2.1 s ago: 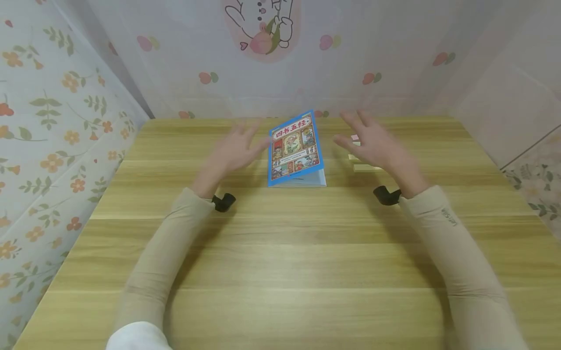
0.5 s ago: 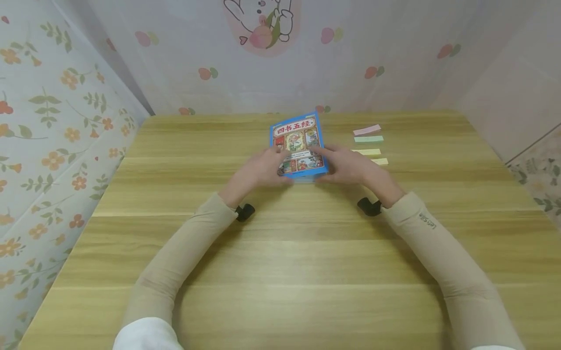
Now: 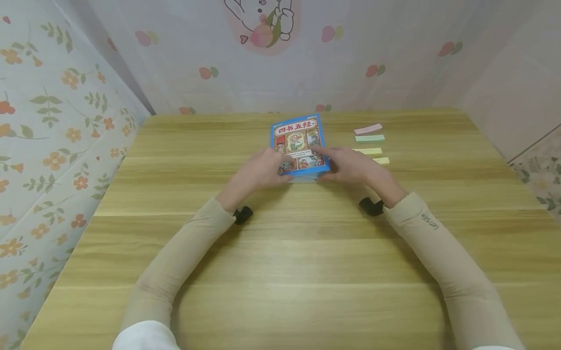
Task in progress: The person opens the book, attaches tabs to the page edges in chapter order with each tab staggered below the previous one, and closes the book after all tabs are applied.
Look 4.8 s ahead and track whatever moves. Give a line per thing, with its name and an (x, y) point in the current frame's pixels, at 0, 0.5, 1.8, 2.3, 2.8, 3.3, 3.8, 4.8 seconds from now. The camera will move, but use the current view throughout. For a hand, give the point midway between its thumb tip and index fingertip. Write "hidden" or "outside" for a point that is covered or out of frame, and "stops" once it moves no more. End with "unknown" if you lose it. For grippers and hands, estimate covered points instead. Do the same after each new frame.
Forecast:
blue-covered illustrated book: (299, 148) (299, 147) (298, 145) (297, 147) (292, 149) (291, 150) (282, 147) (275, 149)
left hand: (297, 172) (296, 171) (302, 156) (299, 142) (294, 132) (277, 129) (253, 127) (237, 145)
right hand: (318, 165) (318, 163) (318, 144) (306, 138) (293, 141) (279, 149) (272, 159) (271, 175)

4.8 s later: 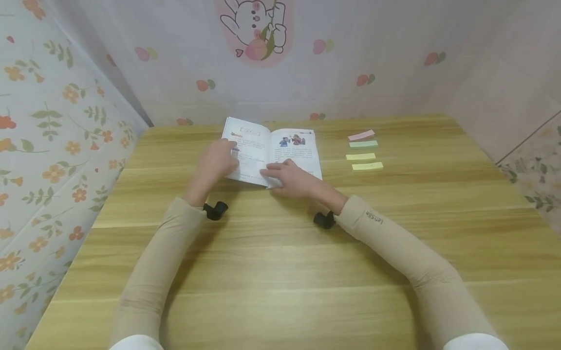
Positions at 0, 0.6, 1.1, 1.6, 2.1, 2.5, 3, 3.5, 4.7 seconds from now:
left hand: (234, 153) (247, 163) (253, 169) stops
right hand: (268, 181) (272, 181) (278, 180) (277, 156) (271, 147) (269, 144) (270, 146) (269, 156) (270, 169)

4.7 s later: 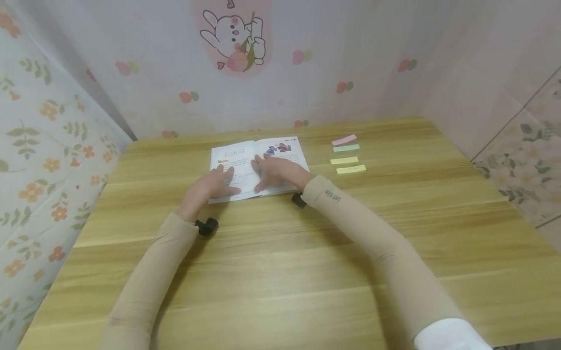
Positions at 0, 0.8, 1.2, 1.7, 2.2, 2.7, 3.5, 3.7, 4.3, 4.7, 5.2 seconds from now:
right hand: (255, 176) (261, 190) (258, 187) (257, 168) (267, 145) (293, 129) (331, 117) (338, 120) (350, 133) (353, 138) (353, 141)

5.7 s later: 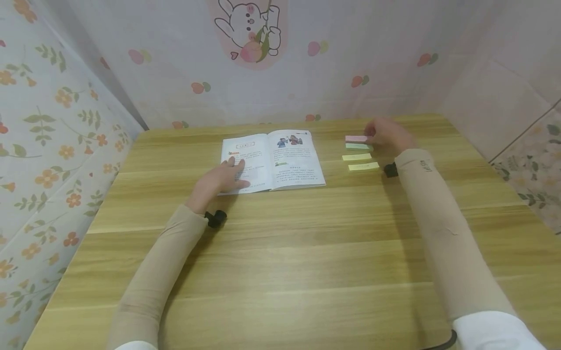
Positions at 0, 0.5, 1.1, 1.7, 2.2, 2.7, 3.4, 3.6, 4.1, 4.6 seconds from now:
pink sticky tab pad: (358, 139) (360, 134) (363, 122) (351, 118) (339, 122) (322, 129) (306, 135) stops
right hand: (369, 141) (371, 139) (377, 128) (366, 123) (355, 127) (339, 133) (322, 139) stops

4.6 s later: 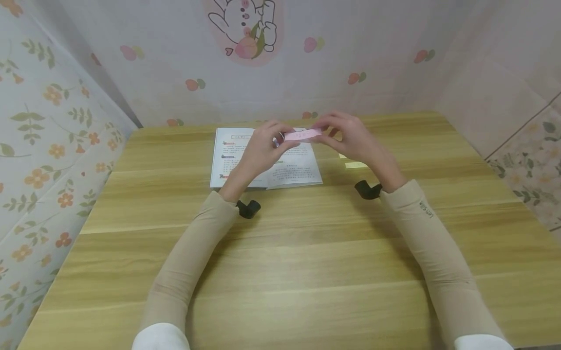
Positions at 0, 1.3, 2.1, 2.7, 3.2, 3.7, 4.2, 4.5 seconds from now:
pink sticky tab pad: (302, 135) (297, 135) (296, 138) (296, 139) (292, 139) (283, 125) (259, 116) (242, 112)
single pink sticky tab: hidden (300, 132) (299, 135) (299, 134) (305, 122) (310, 117) stops
left hand: (299, 139) (298, 138) (296, 140) (296, 140) (291, 139) (281, 124) (255, 114) (238, 111)
right hand: (317, 135) (314, 133) (312, 133) (313, 133) (322, 124) (328, 119) stops

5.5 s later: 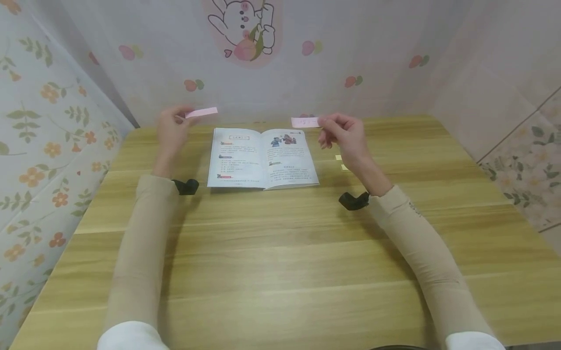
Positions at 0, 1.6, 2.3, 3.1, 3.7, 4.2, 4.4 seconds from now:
pink sticky tab pad: (202, 113) (190, 145) stops
single pink sticky tab: (305, 122) (305, 124) (307, 118) (308, 105) (308, 113) (310, 120) (309, 125)
left hand: (198, 112) (183, 148) (181, 132) (215, 96) (256, 106) (279, 122) (285, 128)
right hand: (323, 123) (323, 124) (325, 119) (324, 106) (321, 112) (324, 118) (324, 122)

